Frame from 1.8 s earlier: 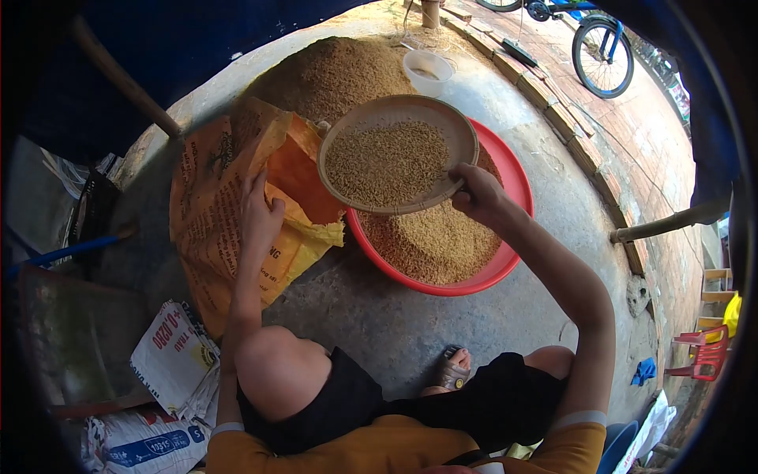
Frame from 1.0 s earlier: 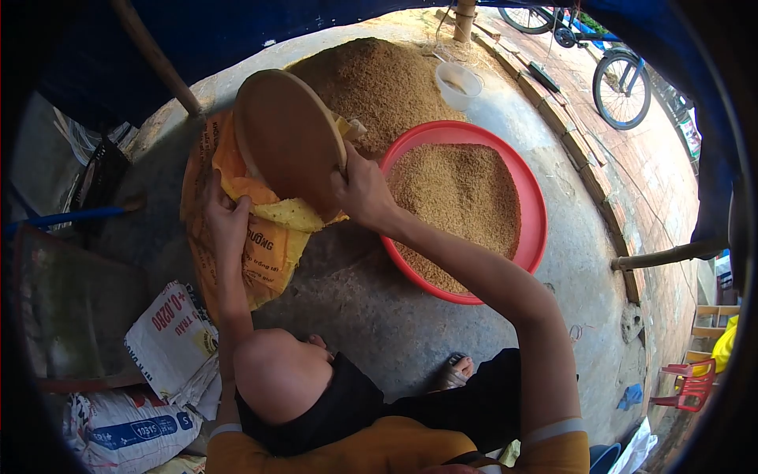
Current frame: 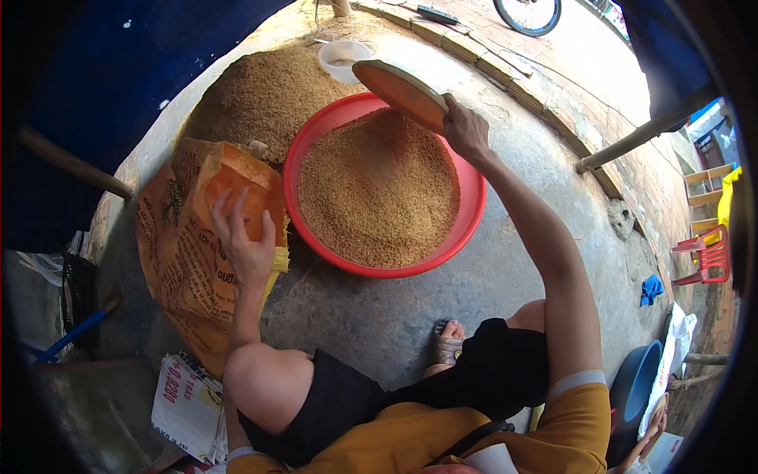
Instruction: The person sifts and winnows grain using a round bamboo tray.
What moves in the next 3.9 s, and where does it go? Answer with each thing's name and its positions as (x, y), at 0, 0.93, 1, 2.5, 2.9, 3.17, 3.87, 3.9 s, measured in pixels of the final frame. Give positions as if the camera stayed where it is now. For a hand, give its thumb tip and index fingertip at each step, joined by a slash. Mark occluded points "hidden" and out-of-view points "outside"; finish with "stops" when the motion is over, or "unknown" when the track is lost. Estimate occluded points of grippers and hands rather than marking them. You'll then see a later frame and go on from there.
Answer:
round bamboo tray: (403, 96) (425, 159) (427, 163) (394, 193) (368, 196) (361, 198) (373, 186) (373, 176)
left hand: (267, 216)/(246, 188) (350, 240)/(320, 200) unknown
right hand: (449, 113)/(445, 100) (465, 161)/(467, 167) (464, 164)/(470, 169) (443, 184)/(435, 197) (416, 210)/(420, 221) (424, 207)/(427, 218) (442, 195)/(443, 201) (444, 192)/(445, 195)

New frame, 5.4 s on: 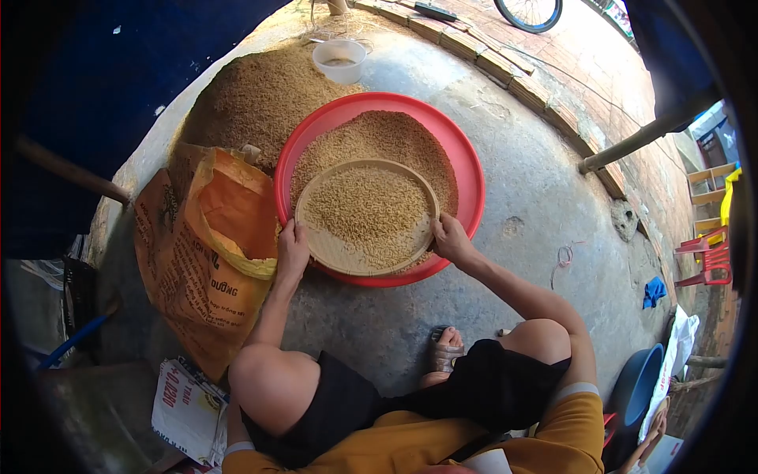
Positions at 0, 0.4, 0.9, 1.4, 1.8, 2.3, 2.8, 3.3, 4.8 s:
round bamboo tray: (367, 218) (363, 203) (355, 177) (352, 157) (358, 207) (362, 217) (361, 213) (362, 201) (366, 204)
left hand: (297, 220)/(300, 216) (290, 208)/(292, 202) (279, 199)/(279, 188) (265, 195)/(270, 180) (284, 213)/(289, 211) (292, 221)/(296, 221) (290, 215)/(295, 214) (289, 210)/(291, 205) (294, 207)/(300, 207)
right hand: (432, 217)/(432, 221) (434, 204)/(433, 203) (437, 198)/(435, 196) (442, 192)/(438, 188) (431, 211)/(427, 215) (430, 218)/(428, 224) (427, 214)/(425, 219) (432, 209)/(432, 214) (438, 217)/(431, 228)

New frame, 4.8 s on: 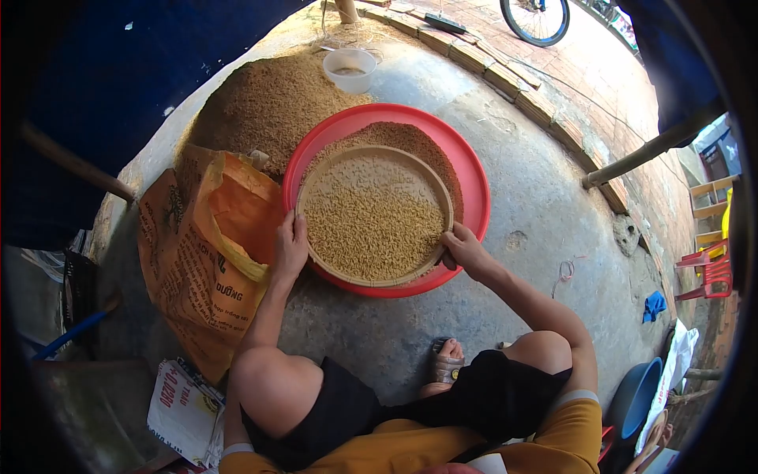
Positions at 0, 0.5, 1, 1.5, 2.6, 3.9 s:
round bamboo tray: (374, 216) (363, 227) (374, 218) (368, 229) (369, 233) (376, 225)
left hand: (302, 215)/(308, 215) (292, 219)/(303, 218) (305, 224)/(306, 213) (298, 224)/(303, 218) (300, 230)/(304, 227) (304, 225)/(309, 223)
right hand: (444, 231)/(438, 241) (427, 239)/(425, 249) (441, 238)/(439, 240) (432, 236)/(428, 242) (432, 240)/(428, 247) (442, 232)/(438, 238)

